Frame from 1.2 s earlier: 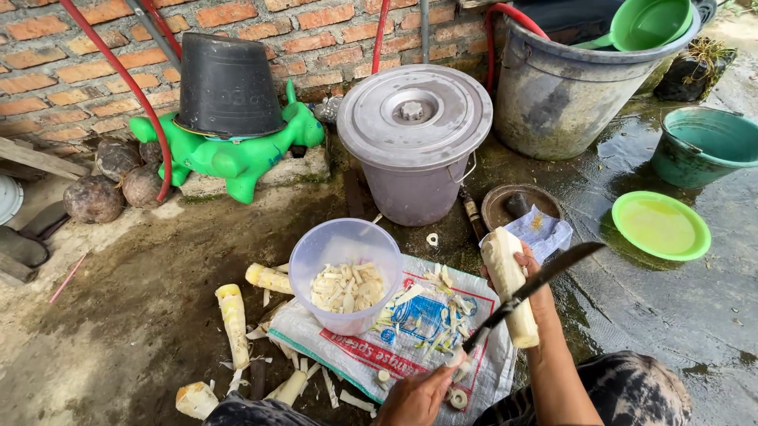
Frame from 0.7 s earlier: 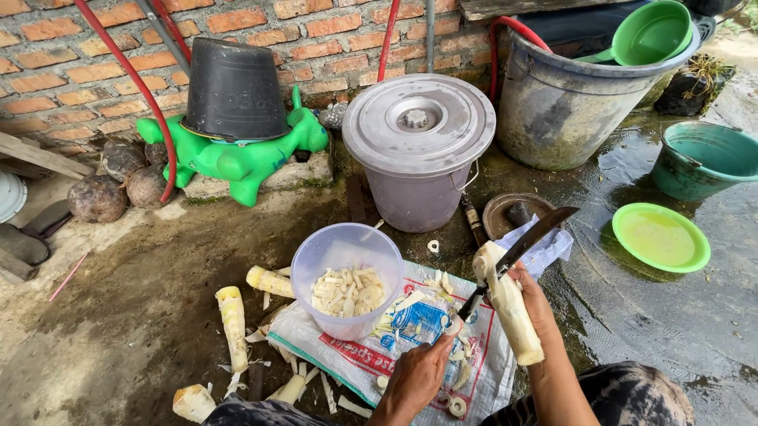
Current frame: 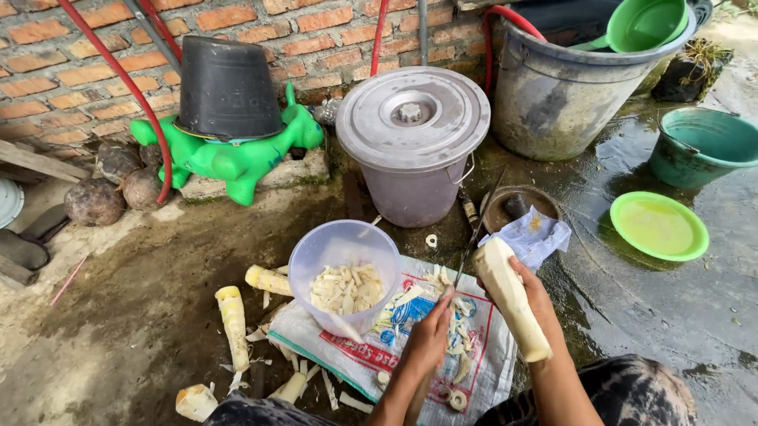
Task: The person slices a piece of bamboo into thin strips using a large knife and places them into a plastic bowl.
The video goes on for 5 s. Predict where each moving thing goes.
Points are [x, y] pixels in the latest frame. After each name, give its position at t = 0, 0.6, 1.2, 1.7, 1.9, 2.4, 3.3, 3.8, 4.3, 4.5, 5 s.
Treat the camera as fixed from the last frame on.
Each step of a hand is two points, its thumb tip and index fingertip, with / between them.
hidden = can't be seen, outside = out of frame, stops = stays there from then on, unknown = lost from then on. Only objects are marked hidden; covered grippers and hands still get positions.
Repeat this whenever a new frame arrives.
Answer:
large dark knife: [468, 250] [502, 270] [453, 250] [527, 312] [504, 275] [450, 242] [504, 275] [485, 248] [504, 283] [522, 317] [513, 300]
left hand: [450, 312]/[451, 289] [440, 350]/[449, 329] [433, 305]/[436, 284] [448, 388]/[461, 361] [441, 363]/[448, 340] [434, 296]/[435, 278] [435, 357]/[444, 341] [436, 324]/[440, 305] [443, 367]/[454, 339] [443, 402]/[456, 374] [439, 378]/[447, 358]
right hand: [513, 258]/[493, 256] [510, 250]/[489, 254] [495, 273]/[484, 255] [516, 254]/[506, 241] [511, 255]/[497, 252] [496, 270]/[482, 255] [516, 252]/[497, 252] [499, 267]/[494, 250] [521, 254]/[511, 238] [518, 251]/[518, 236] [522, 253]/[516, 242]

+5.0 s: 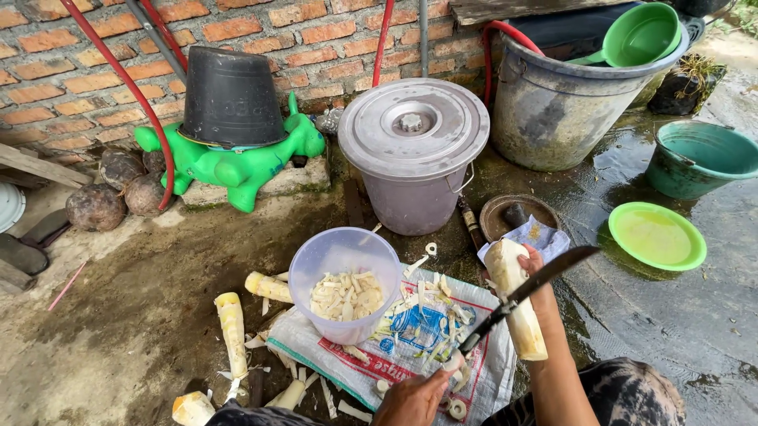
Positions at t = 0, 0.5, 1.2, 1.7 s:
large dark knife: [514, 301] [457, 250] [511, 283] [485, 248]
left hand: [441, 379]/[449, 359] [434, 321]/[438, 299] [443, 366]/[450, 339] [443, 317]/[446, 297]
right hand: [522, 254]/[516, 243] [511, 262]/[490, 248] [513, 254]/[490, 253] [500, 266]/[487, 256]

